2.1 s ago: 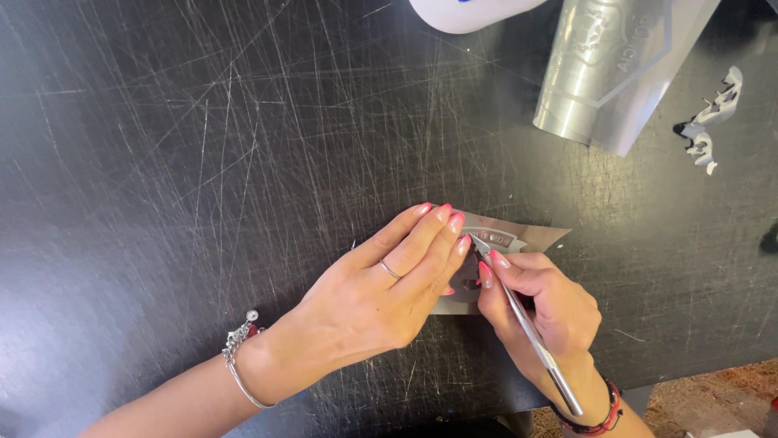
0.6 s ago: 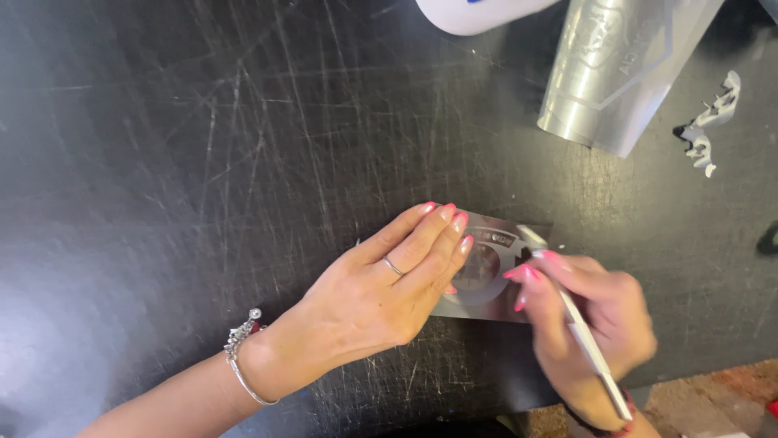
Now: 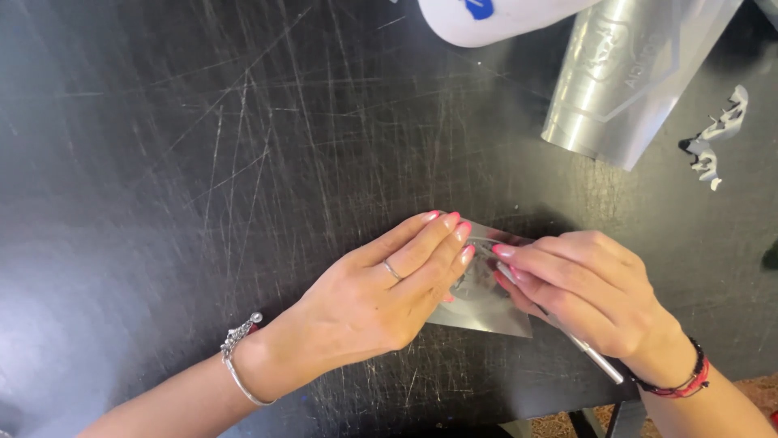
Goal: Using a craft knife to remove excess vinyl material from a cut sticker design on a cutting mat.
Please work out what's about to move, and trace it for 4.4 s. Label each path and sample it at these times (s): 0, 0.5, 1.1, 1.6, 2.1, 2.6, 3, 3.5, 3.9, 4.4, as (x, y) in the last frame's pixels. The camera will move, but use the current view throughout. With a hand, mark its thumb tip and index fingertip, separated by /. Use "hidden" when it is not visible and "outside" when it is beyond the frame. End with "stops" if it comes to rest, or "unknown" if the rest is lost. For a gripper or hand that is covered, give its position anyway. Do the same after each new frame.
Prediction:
silver craft knife: (559, 327) (555, 323) (546, 321) (558, 329) (629, 286) (549, 342) (541, 340) (540, 338) (555, 340) (640, 219)
left hand: (462, 283)/(470, 245) (461, 282)/(469, 245) (462, 283)/(469, 245) (464, 286)/(467, 244) (456, 277)/(470, 247) (446, 276)/(479, 254) (448, 280)/(479, 252) (448, 281)/(479, 252) (448, 284)/(479, 250) (450, 273)/(486, 253)
right hand: (509, 273)/(523, 278) (506, 270)/(519, 273) (504, 269)/(513, 276) (509, 267)/(530, 286) (560, 244)/(580, 242) (514, 290)/(524, 295) (505, 284)/(514, 291) (506, 281)/(515, 291) (508, 288)/(523, 296) (564, 237)/(547, 247)

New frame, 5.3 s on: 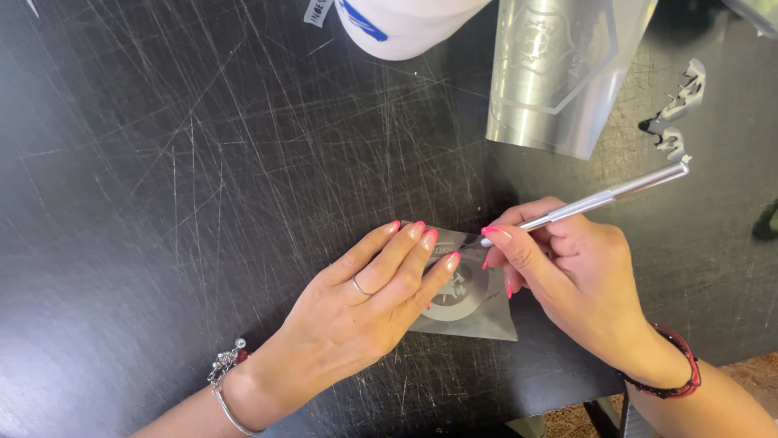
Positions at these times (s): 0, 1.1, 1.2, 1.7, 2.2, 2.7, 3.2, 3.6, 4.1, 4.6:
silver craft knife: (575, 208) (576, 208) (586, 202) (580, 207) (577, 212) (615, 199) (521, 346) (514, 334) (520, 332) (522, 329)
left hand: (425, 278)/(455, 257) (424, 277)/(455, 257) (425, 276)/(456, 256) (421, 278)/(456, 256) (424, 280)/(456, 258) (422, 280)/(453, 261) (444, 301)/(437, 254) (442, 300)/(438, 254) (438, 299)/(434, 253) (436, 297)/(449, 253)
right hand: (496, 232)/(494, 248) (501, 233)/(497, 248) (513, 225)/(506, 238) (501, 230)/(497, 247) (499, 236)/(496, 257) (541, 214)/(541, 222) (487, 307)/(499, 306) (485, 298)/(499, 300) (489, 297)/(507, 301) (489, 296)/(506, 300)

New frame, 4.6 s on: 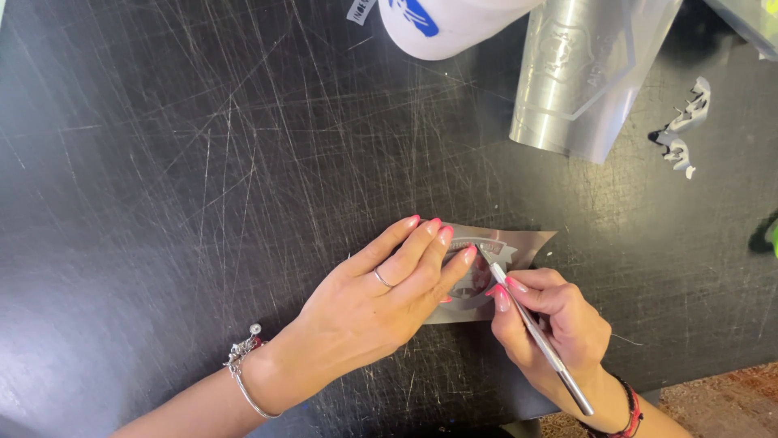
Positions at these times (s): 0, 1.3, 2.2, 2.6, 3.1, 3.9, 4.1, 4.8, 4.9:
silver craft knife: (534, 328) (571, 340) (559, 327) (560, 326) (552, 323) (578, 301) (625, 278) (649, 242) (652, 246)
left hand: (454, 291)/(470, 248) (439, 282)/(472, 256) (448, 280)/(472, 250) (440, 277)/(472, 250) (442, 280)/(469, 252) (445, 279)/(470, 251) (448, 276)/(472, 250) (455, 281)/(451, 259) (452, 281)/(440, 283)
right hand: (501, 295)/(518, 300) (508, 283)/(520, 285) (506, 283)/(506, 279) (507, 283)/(502, 275) (502, 275)/(516, 285) (503, 269)/(514, 262) (534, 261)/(547, 261) (583, 235)/(598, 250) (582, 237)/(599, 251)

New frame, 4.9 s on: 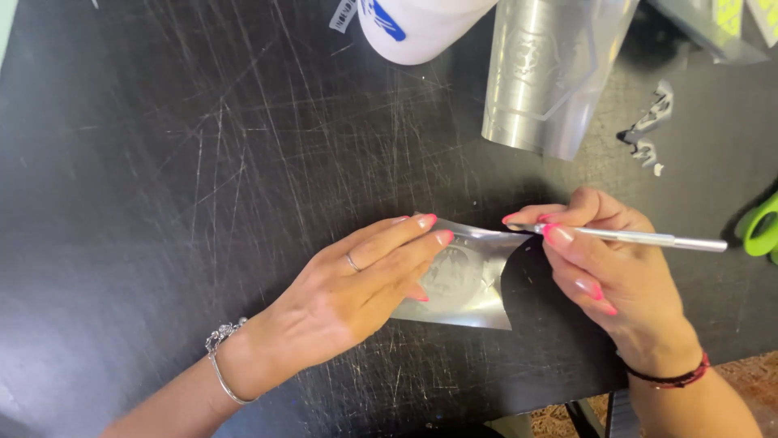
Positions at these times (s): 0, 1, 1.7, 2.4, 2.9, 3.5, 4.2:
silver craft knife: (617, 235) (612, 299) (593, 353) (590, 348) (583, 290) (585, 279) (562, 312)
small silver vinyl sheet with round emblem: (447, 271) (454, 275) (451, 287) (454, 257) (553, 228) (543, 220) (543, 220)
left hand: (430, 270)/(417, 271) (482, 269)/(502, 283) (484, 288)/(516, 290) (487, 299)/(513, 295) (477, 256)/(480, 291) (471, 249)/(491, 259) (471, 255)/(483, 285)
right hand: (555, 228)/(569, 241) (541, 269)/(555, 276) (534, 305)/(547, 313) (533, 303)/(547, 313) (518, 260)/(533, 279) (524, 255)/(543, 271) (504, 275)/(518, 278)

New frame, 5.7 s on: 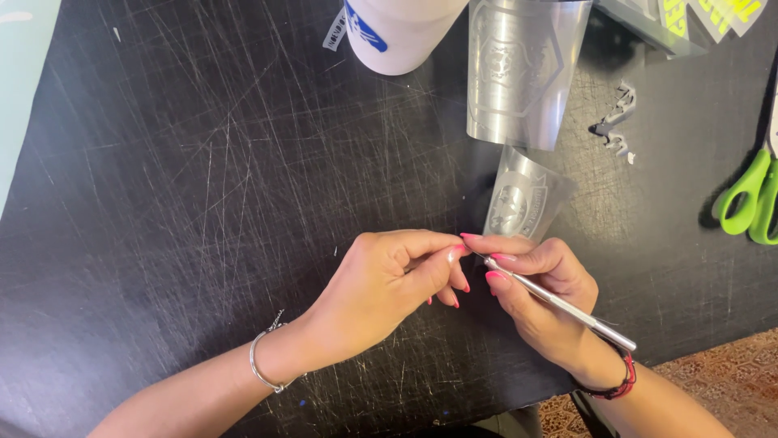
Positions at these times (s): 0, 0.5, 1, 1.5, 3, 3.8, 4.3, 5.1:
silver craft knife: (551, 299) (554, 299) (566, 275) (572, 266) (574, 313) (540, 286) (514, 279) (522, 274)
small silver vinyl sheet with round emblem: (519, 203) (519, 203) (519, 203) (488, 219) (420, 293) (409, 283) (408, 276) (411, 254)
left hand: (456, 256)/(464, 288) (457, 261)/(467, 279) (452, 265)/(471, 271) (457, 264)/(477, 268) (477, 357)/(420, 298) (413, 270)/(420, 237) (426, 263)/(407, 238) (421, 261)/(411, 231)
right hand: (495, 277)/(509, 273) (495, 277)/(507, 276) (507, 261)/(517, 272) (518, 256)/(528, 265) (508, 292)/(522, 298) (484, 252)/(497, 260) (462, 260)/(470, 259) (468, 260)/(474, 251)

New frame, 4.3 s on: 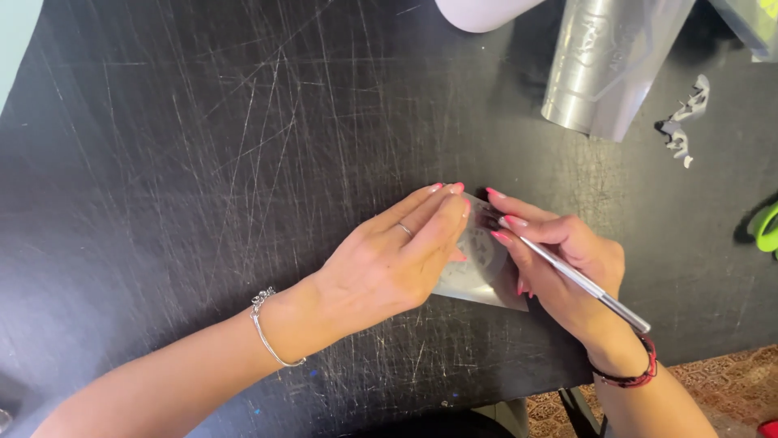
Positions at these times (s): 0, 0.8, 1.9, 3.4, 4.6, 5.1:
silver craft knife: (563, 268) (571, 263) (582, 248) (583, 253) (575, 265) (574, 266)
small silver vinyl sheet with round emblem: (469, 251) (477, 238) (474, 236) (485, 234) stops
left hand: (476, 240)/(459, 211) (472, 237)/(465, 204) (472, 237)/(469, 205) (480, 245)/(477, 200) (477, 241)/(471, 202) (474, 238)/(467, 198)
right hand: (506, 242)/(517, 242) (512, 243)/(521, 234) (513, 233)/(517, 223) (516, 232)/(517, 223) (549, 221)/(549, 220) (532, 217)/(547, 228)

